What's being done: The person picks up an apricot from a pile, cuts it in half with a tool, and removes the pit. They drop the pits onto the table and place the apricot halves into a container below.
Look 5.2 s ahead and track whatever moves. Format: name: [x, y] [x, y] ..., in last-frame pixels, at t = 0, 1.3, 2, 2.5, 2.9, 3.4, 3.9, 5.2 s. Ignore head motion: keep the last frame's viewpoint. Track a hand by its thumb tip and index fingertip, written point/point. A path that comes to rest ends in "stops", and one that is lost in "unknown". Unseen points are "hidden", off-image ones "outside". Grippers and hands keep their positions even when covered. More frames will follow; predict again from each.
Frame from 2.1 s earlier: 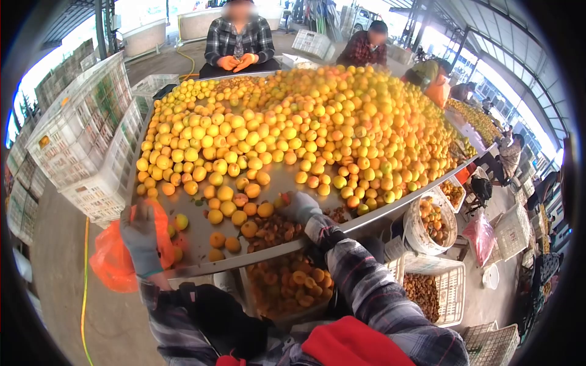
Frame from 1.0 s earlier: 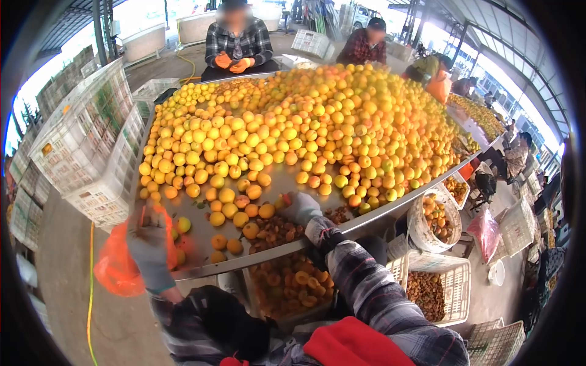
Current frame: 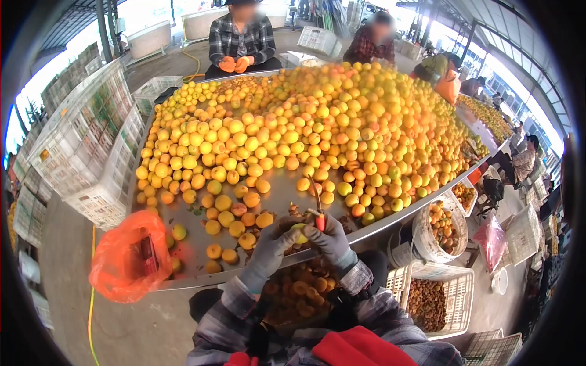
curved knife with red handle: [319, 210] [297, 225] [288, 231] [301, 238] [312, 229] [305, 223] [305, 226] [306, 230]
yellow-green apricot: [299, 233] [284, 236] [273, 232] [285, 233] [298, 219] [295, 214] [293, 216] [289, 220]
left hand: [298, 231]/[302, 223] [281, 227]/[287, 230] [259, 220]/[280, 217] [265, 226]/[289, 221] [276, 230]/[291, 222] [282, 227]/[291, 219] [285, 228]/[293, 223] [284, 223]/[291, 212]
right hand: [307, 229]/[308, 225] [291, 239]/[293, 239] [287, 244]/[292, 237] [293, 248]/[293, 243] [304, 235]/[302, 238] [302, 230]/[299, 237] [300, 233]/[299, 231] [302, 240]/[302, 245]

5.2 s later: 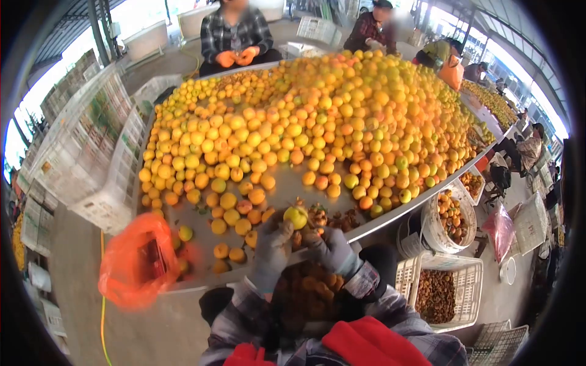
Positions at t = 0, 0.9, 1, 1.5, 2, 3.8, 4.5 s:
curved knife with red handle: [312, 227] [319, 249] [318, 247] [321, 253] [319, 254] [322, 199] [325, 215]
yellow-green apricot: [295, 218] [291, 246] [292, 243] [286, 251] [290, 259] [298, 245] [306, 248]
left hand: [289, 221]/[296, 209] [299, 256]/[302, 241] [302, 257]/[305, 239] [294, 263]/[299, 245] [300, 270]/[305, 260] [279, 238]/[301, 252] [315, 248]/[316, 242]
right hand: [309, 237]/[309, 242] [309, 259]/[310, 268] [310, 258]/[306, 268] [309, 264]/[313, 274] [315, 267]/[316, 276] [305, 223]/[302, 222] [315, 224]/[313, 223]

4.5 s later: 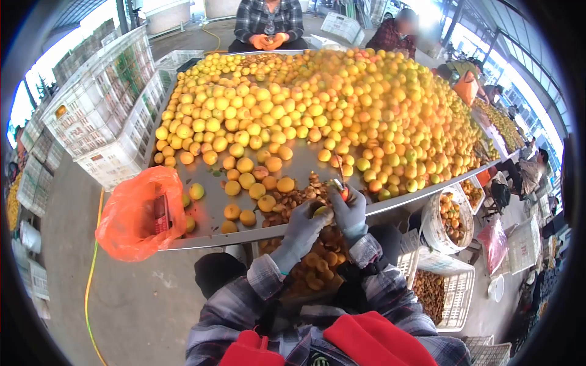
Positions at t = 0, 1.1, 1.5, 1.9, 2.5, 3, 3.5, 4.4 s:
curved knife with red handle: [342, 183] [337, 155] [313, 166] [351, 143] [363, 161] [347, 175] [341, 177] [278, 142]
yellow-green apricot: [321, 212] [308, 219] [314, 226] [323, 207] [295, 191] hidden hidden hidden
orange apricot: [274, 164] [274, 164] [274, 164] [274, 164] [274, 164] [274, 164] [274, 164] [264, 152]
left hand: [331, 212]/[332, 208] [308, 202]/[314, 210] [326, 229]/[330, 213] [328, 201]/[333, 198] [304, 189]/[304, 185] [334, 218]/[338, 214] [333, 216]/[336, 213] [219, 172]/[227, 162]
right hand: [333, 190]/[330, 190] [318, 162]/[316, 178] [301, 189]/[302, 196] [335, 152]/[332, 170] [348, 163]/[343, 166] [332, 177]/[330, 179] [330, 179]/[328, 181] [262, 163]/[261, 153]

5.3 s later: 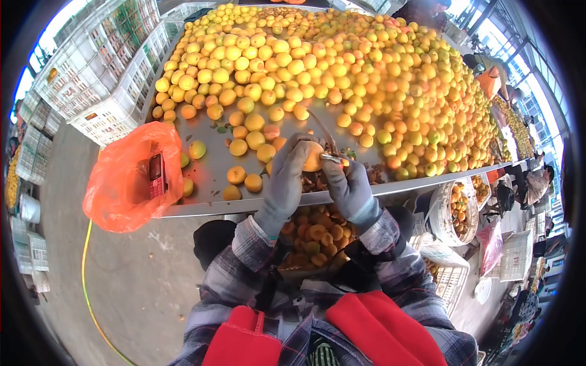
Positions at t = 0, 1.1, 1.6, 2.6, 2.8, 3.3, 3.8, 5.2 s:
curved knife with red handle: [334, 149] [332, 163] [344, 180] [353, 190] [349, 186] [357, 143] [363, 141] [389, 159]
orange apricot: [310, 156] [318, 155] [322, 167] [327, 175] [324, 173] [333, 165] [343, 172] [360, 192]
left hand: [301, 144]/[317, 148] [300, 146]/[327, 149] [316, 162]/[325, 152] [334, 187]/[339, 166] [332, 190]/[335, 175] [349, 175]/[333, 153] [360, 184]/[341, 155] [351, 206]/[350, 205]
right hand: [324, 164]/[318, 167] [324, 174]/[323, 181] [336, 196]/[331, 194] [344, 195]/[343, 206] [338, 197]/[339, 206] [355, 150]/[341, 151] [357, 151]/[344, 149] [361, 187]/[368, 181]

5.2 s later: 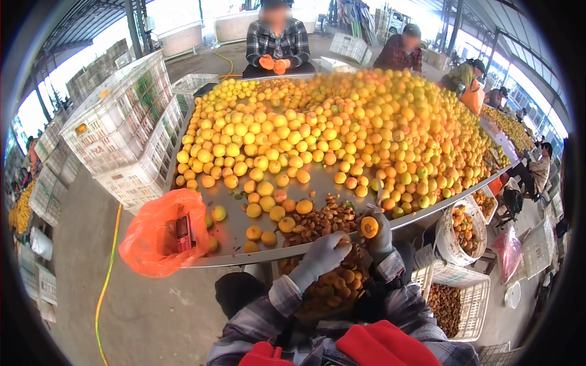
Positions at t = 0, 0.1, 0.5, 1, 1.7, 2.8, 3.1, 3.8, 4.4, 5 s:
curved knife with red handle: [378, 201] [377, 202] [373, 203] [369, 203] [363, 195] [371, 173] [356, 179] [351, 172] [373, 168] [366, 187]
orange apricot: [357, 232] [357, 233] [356, 235] [354, 233] [338, 228] [319, 226] [321, 227] [319, 229] [326, 223] [310, 228]
left hand: [349, 244]/[350, 244] [348, 246]/[349, 240] [350, 249]/[352, 238] [350, 238]/[346, 227] [348, 225]/[340, 216] [309, 206]/[325, 210] [312, 209]/[321, 215] [333, 226]/[323, 217] [320, 205]/[325, 211] [316, 219]/[319, 213]
right hand: [358, 229]/[364, 223] [357, 231]/[363, 226] [353, 233]/[360, 221] [352, 231]/[357, 220] [349, 204]/[347, 202] [361, 171]/[345, 187] [339, 175]/[329, 189] [336, 175]/[329, 192] [359, 165]/[356, 176] [354, 191]/[352, 200]

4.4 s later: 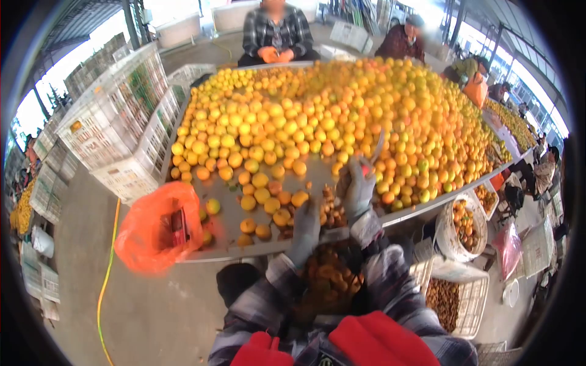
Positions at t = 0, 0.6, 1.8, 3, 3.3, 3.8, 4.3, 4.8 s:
curved knife with red handle: [371, 161] [363, 180] [334, 192] [329, 197] [329, 205] [335, 205] [325, 207] [331, 216]
orange apricot: [321, 217] [304, 223] hidden hidden hidden hidden hidden hidden
orange apricot: [299, 199] [299, 199] [311, 205] [310, 205] [311, 210] [304, 200] [313, 201] [317, 203]
left hand: [315, 198]/[321, 205] [310, 214]/[314, 207] [322, 214]/[311, 195] [306, 209]/[313, 191] [313, 217]/[319, 210] [302, 205]/[303, 191] [304, 204]/[312, 195] [309, 207]/[319, 197]
right hand: [356, 157]/[352, 169] [351, 184]/[348, 194] [327, 204]/[323, 194] [331, 209]/[318, 207] [323, 216]/[319, 218] [327, 210]/[330, 211] [323, 218]/[326, 219] [326, 227]/[328, 225]

